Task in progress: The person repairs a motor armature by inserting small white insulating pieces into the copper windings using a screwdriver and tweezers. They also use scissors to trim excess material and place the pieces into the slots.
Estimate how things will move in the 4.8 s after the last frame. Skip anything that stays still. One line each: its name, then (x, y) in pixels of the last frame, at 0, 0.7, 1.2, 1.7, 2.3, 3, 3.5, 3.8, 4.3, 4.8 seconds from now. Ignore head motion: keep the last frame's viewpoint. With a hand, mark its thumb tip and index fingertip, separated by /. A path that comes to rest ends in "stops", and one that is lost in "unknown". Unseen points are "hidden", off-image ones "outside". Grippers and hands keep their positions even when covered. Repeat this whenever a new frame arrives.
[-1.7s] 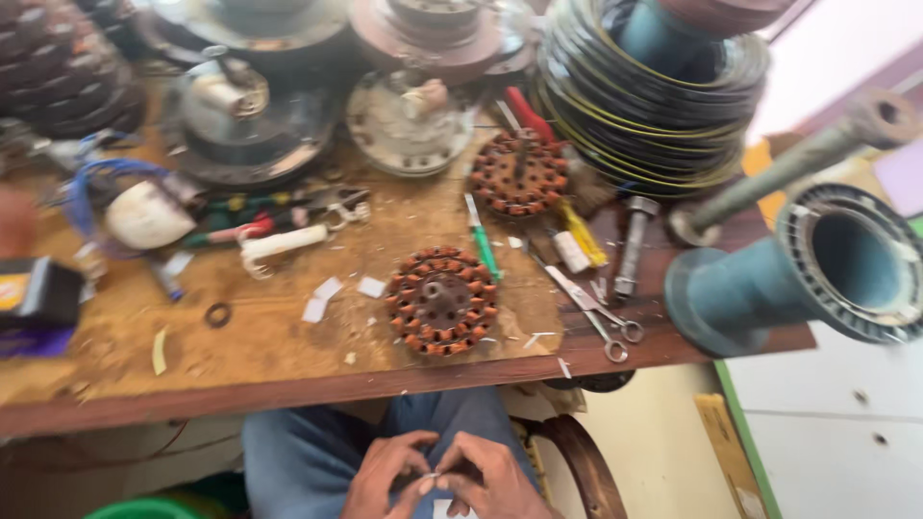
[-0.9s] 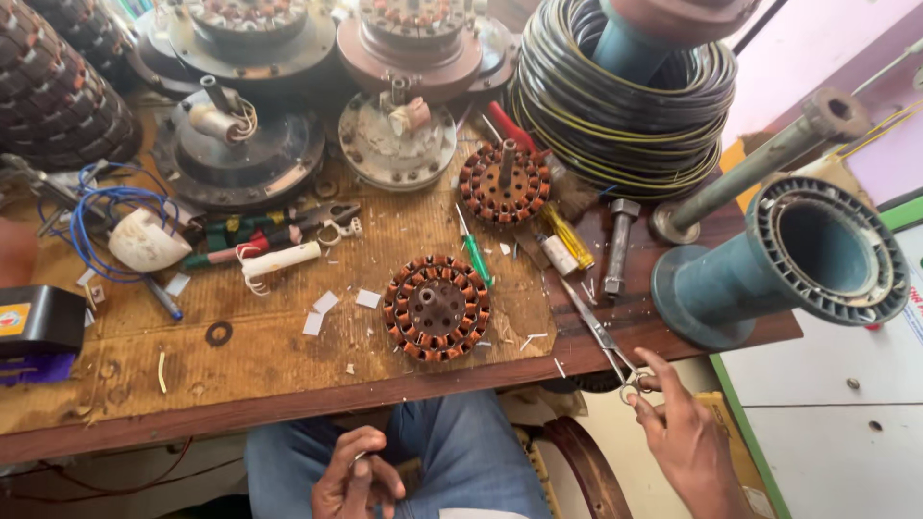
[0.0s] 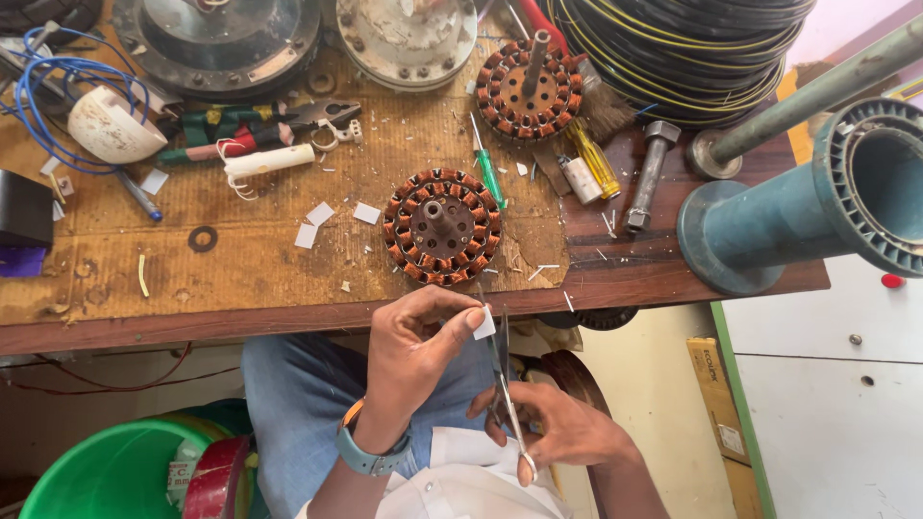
steel scissors: (505, 392) (492, 382) (493, 380) (569, 309) (543, 347) (527, 321) (459, 400) stops
small white insulating piece: (483, 324) (467, 324) (453, 317) (472, 366) (473, 369) (456, 369) (423, 337) (416, 335) stops
left hand: (477, 317)/(477, 313) (462, 313)/(462, 314) (442, 302)/(447, 303) (467, 370)/(448, 300) (478, 374)/(478, 365) (447, 371)/(447, 353) (413, 329)/(417, 325) stops
right hand: (516, 491)/(475, 419) (513, 458)/(481, 421) (518, 461)/(497, 438) (491, 371)/(492, 333) (477, 385)/(490, 367) (471, 383)/(471, 358) (482, 491)/(440, 430) (477, 481)/(443, 435) (477, 487)/(444, 438) (472, 486)/(438, 431)

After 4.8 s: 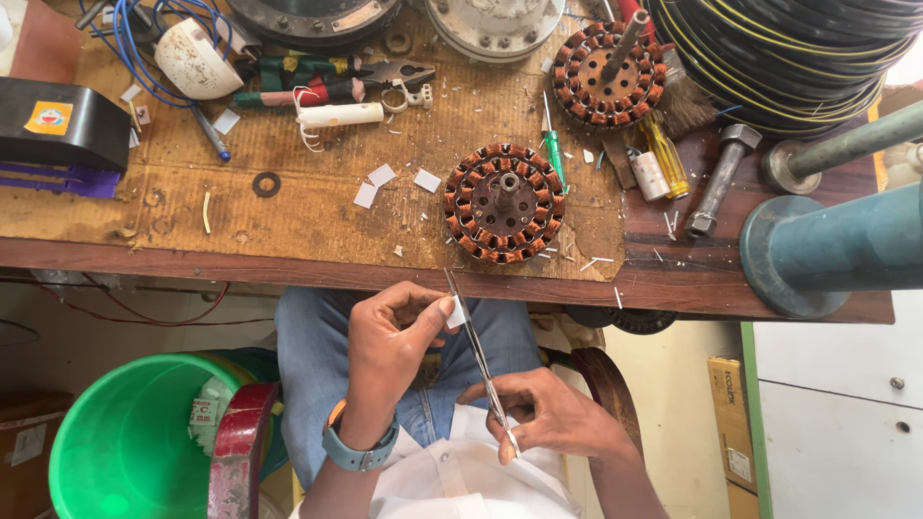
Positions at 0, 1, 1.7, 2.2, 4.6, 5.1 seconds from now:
steel scissors: (486, 378) (551, 391) (649, 231) stops
small white insulating piece: (456, 314) (443, 299) (462, 346) (475, 340) hidden hidden
left hand: (449, 303)/(453, 302) (432, 292)/(440, 292) (453, 351)/(454, 344) (474, 321)/(473, 322) unknown
right hand: (495, 467)/(464, 407) (561, 446)/(544, 417) (695, 251)/(692, 228) (482, 338)/(482, 330) (489, 316)/(491, 313) unknown

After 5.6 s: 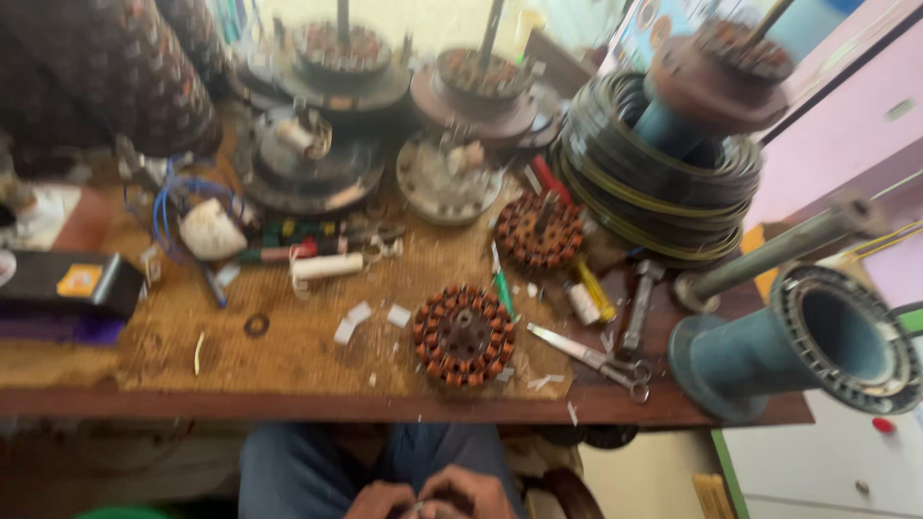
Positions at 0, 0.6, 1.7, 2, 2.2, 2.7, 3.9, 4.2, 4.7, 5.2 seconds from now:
small white insulating piece: hidden (419, 505) (548, 440) (598, 445) (602, 429) (589, 419) (599, 415) (598, 412) (507, 366) (511, 368)
left hand: (411, 499)/(410, 489) (414, 516)/(411, 496) (474, 343)/(491, 291) (486, 343)/(494, 321) (484, 345)/(487, 324) (495, 339)/(489, 317) (470, 356)/(471, 355) (475, 358)/(471, 356) (483, 371)/(465, 361) (469, 384)/(463, 364)

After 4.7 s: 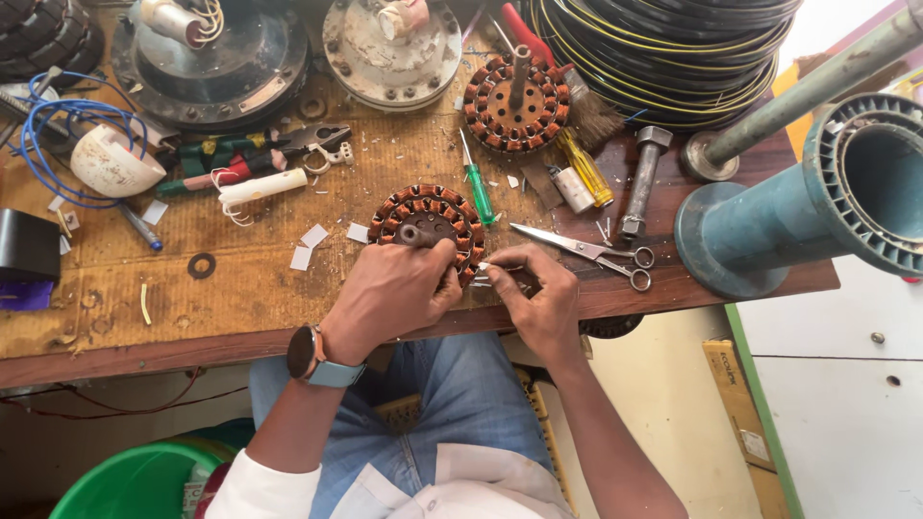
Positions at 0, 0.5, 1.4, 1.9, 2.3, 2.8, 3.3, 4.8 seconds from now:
copper-wound armature with shaft: (425, 239) (423, 243) (422, 238) (415, 230) (416, 227) (412, 225) (403, 225) (454, 232)
left hand: (456, 276)/(434, 268) (441, 292)/(433, 271) (445, 287)/(428, 276) (441, 290)/(428, 275) (443, 293)/(430, 282) (443, 286)/(428, 282) (435, 295)/(425, 285) (446, 286)/(444, 260)
right hand: (489, 266)/(495, 259) (500, 265)/(501, 258) (479, 281)/(473, 270) (475, 270)/(463, 259) (483, 260)/(467, 252) (478, 259)/(475, 255) (478, 253)/(458, 239) (559, 248)/(579, 265)

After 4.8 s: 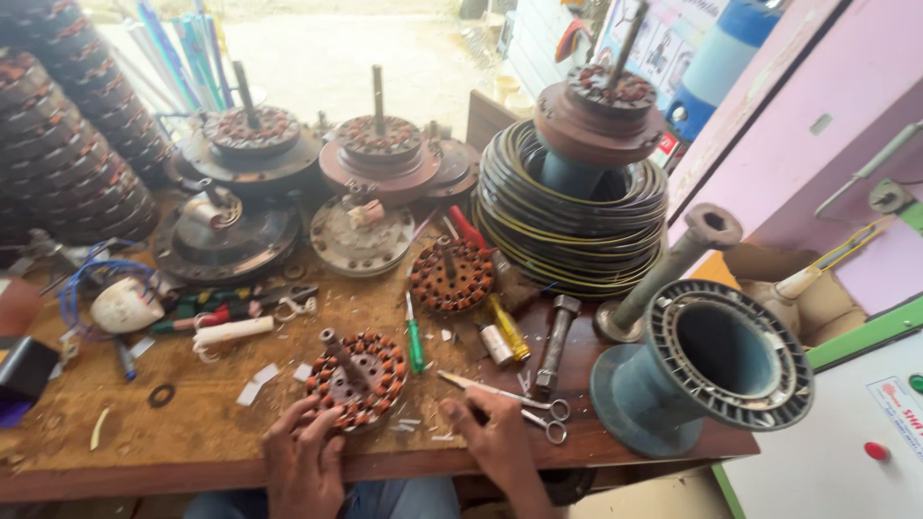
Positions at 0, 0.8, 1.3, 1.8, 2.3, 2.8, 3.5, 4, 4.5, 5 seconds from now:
left hand: (338, 437)/(334, 409) (367, 429)/(365, 409) (340, 455)/(339, 450) (358, 467)/(346, 441) (311, 462)/(292, 421) (291, 433)/(288, 400) (266, 443)/(270, 424) (181, 401)/(171, 389) (330, 450)/(331, 409) (325, 448)/(328, 421)
right hand: (447, 402)/(473, 422) (449, 406)/(482, 427) (435, 403)/(466, 425) (432, 408)/(461, 432) (430, 408)/(448, 422) (426, 414)/(448, 431) (396, 423)/(405, 424) (366, 414)/(367, 408) (422, 398)/(415, 397) (393, 419)/(394, 415)

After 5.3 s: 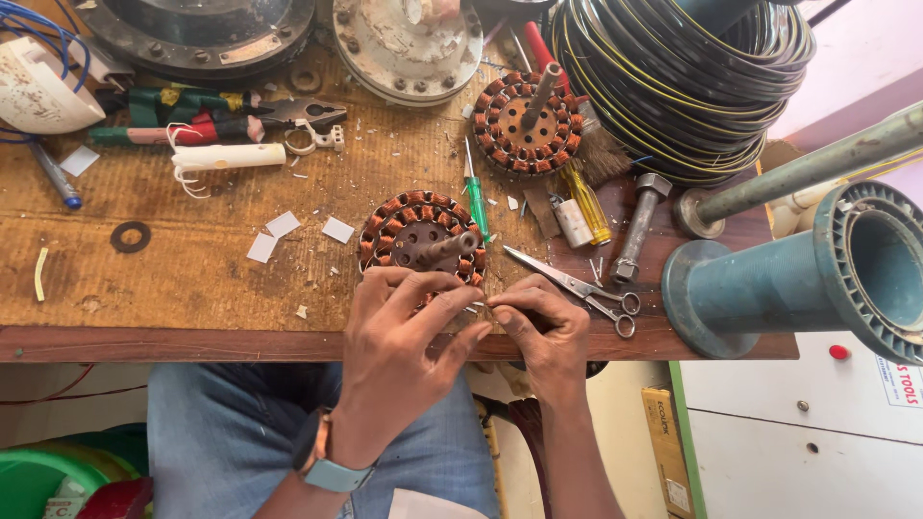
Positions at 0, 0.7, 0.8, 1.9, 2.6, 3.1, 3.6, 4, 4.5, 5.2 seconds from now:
left hand: (475, 326)/(471, 295) (476, 306)/(463, 277) (479, 301)/(466, 279) (475, 309)/(480, 285) (477, 310)/(481, 293) (475, 310)/(475, 301) (468, 315)/(468, 305) stops
right hand: (493, 312)/(494, 301) (520, 286)/(515, 287) (514, 290)/(509, 291) (503, 294)/(502, 298) (507, 297)/(503, 301) (526, 364)/(530, 329) (501, 380)/(479, 306) (496, 373)/(484, 321) (504, 345)/(493, 281) (506, 349)/(488, 297)

